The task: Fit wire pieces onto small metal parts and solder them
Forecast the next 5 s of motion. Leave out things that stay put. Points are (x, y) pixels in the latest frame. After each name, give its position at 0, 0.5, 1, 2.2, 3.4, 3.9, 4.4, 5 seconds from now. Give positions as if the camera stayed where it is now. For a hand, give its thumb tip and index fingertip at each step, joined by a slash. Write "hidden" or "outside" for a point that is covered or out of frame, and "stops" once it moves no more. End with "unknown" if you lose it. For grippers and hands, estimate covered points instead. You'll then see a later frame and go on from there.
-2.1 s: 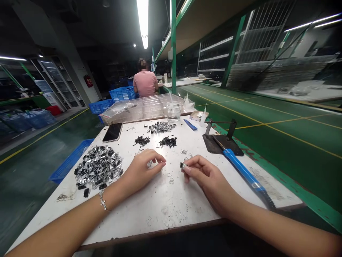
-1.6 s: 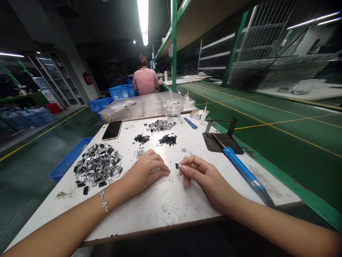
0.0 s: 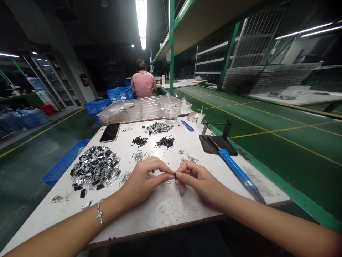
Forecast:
left hand: (173, 176)/(174, 176) (175, 178)/(173, 177) (174, 176)/(175, 174) (168, 180)/(170, 183) (168, 180)/(168, 183) (169, 183)/(168, 186) (169, 187)/(167, 188) (169, 183)/(168, 186)
right hand: (175, 173)/(179, 178) (174, 179)/(178, 180) (176, 176)/(179, 174) (176, 178)/(173, 175) (176, 177)/(173, 175) (177, 180)/(173, 177) (178, 183)/(174, 179) (176, 179)/(174, 179)

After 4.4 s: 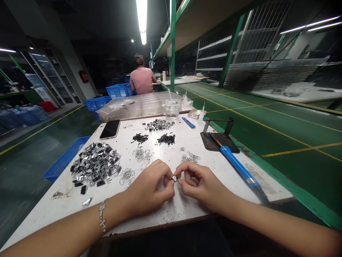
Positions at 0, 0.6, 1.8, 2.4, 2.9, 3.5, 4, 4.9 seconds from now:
left hand: (170, 184)/(168, 186) (170, 180)/(169, 183) (171, 180)/(172, 184) (171, 182)/(172, 184) (169, 186)/(169, 188) (173, 181)/(175, 181) (172, 182)/(175, 184) (171, 186)/(173, 186)
right hand: (179, 181)/(175, 176) (178, 176)/(175, 176) (178, 179)/(177, 178) (178, 178)/(178, 179) (179, 183)/(179, 184) (180, 176)/(179, 177) (178, 178)/(178, 180) (179, 181)/(178, 180)

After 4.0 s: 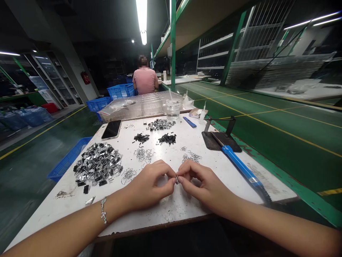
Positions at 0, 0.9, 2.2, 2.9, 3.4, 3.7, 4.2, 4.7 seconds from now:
left hand: (174, 182)/(177, 183) (172, 185)/(174, 186) (172, 182)/(174, 183) (171, 186)/(170, 187) (171, 189)/(170, 188) (170, 180)/(171, 181) (171, 182)/(172, 182) (174, 182)/(175, 184)
right hand: (179, 178)/(180, 179) (181, 181)/(180, 180) (180, 178)/(180, 177) (180, 180)/(181, 182) (181, 185)/(183, 186) (180, 179)/(177, 177) (181, 183)/(178, 179) (181, 180)/(179, 175)

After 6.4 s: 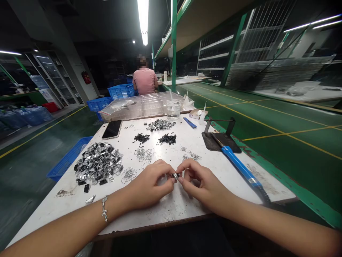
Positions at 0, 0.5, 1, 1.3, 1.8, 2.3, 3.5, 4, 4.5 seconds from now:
left hand: (172, 181)/(176, 183) (173, 182)/(174, 184) (173, 182)/(174, 184) (172, 184)/(174, 185) (172, 184)/(174, 185) (173, 184)/(173, 185) (171, 181)/(170, 185) (173, 185)/(172, 190) (171, 183)/(174, 189)
right hand: (179, 178)/(179, 175) (179, 179)/(179, 177) (179, 179)/(178, 177) (180, 182)/(179, 179) (180, 180)/(178, 178) (180, 180)/(179, 177) (181, 180)/(178, 176) (181, 182)/(182, 181) (184, 186)/(180, 181)

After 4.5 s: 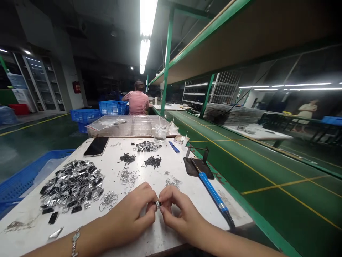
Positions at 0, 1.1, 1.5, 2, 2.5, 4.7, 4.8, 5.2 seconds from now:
small black and silver metal part: (158, 204) (157, 200) (157, 201) (157, 204) (158, 202) (151, 179) (155, 185) (162, 205)
blue soldering iron: (210, 189) (210, 189) (210, 189) (210, 189) (210, 189) hidden (232, 191) (186, 196)
left hand: (153, 207)/(155, 213) (153, 204)/(157, 208) (153, 205)/(156, 210) (154, 207)/(157, 214) (154, 206)/(159, 209) (150, 176)/(152, 178) (153, 184)/(156, 183) (162, 209)/(164, 204)
right hand: (164, 210)/(162, 205) (165, 202)/(162, 204) (165, 204)/(164, 205) (162, 203)/(163, 206) (161, 202)/(163, 206) unknown

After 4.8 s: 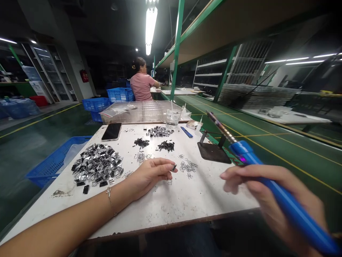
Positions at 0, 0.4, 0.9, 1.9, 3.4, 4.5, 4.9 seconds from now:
small black and silver metal part: (174, 168) (182, 186) (184, 185) (183, 185) hidden (162, 151) (163, 153)
blue soldering iron: (265, 176) (205, 177) (205, 174) (202, 180) (202, 175) (213, 195) (211, 194)
left hand: (172, 167)/(174, 165) (182, 189)/(183, 185) (182, 189)/(185, 182) (179, 191)/(182, 186) (181, 191)/(193, 186) (158, 151)/(161, 150) (159, 152)/(163, 151)
right hand: (232, 178)/(230, 176) (189, 188)/(196, 182) (190, 188)/(197, 180) (188, 189)/(194, 185) (188, 185)/(193, 178) (209, 200)/(205, 187) (208, 199)/(204, 187)

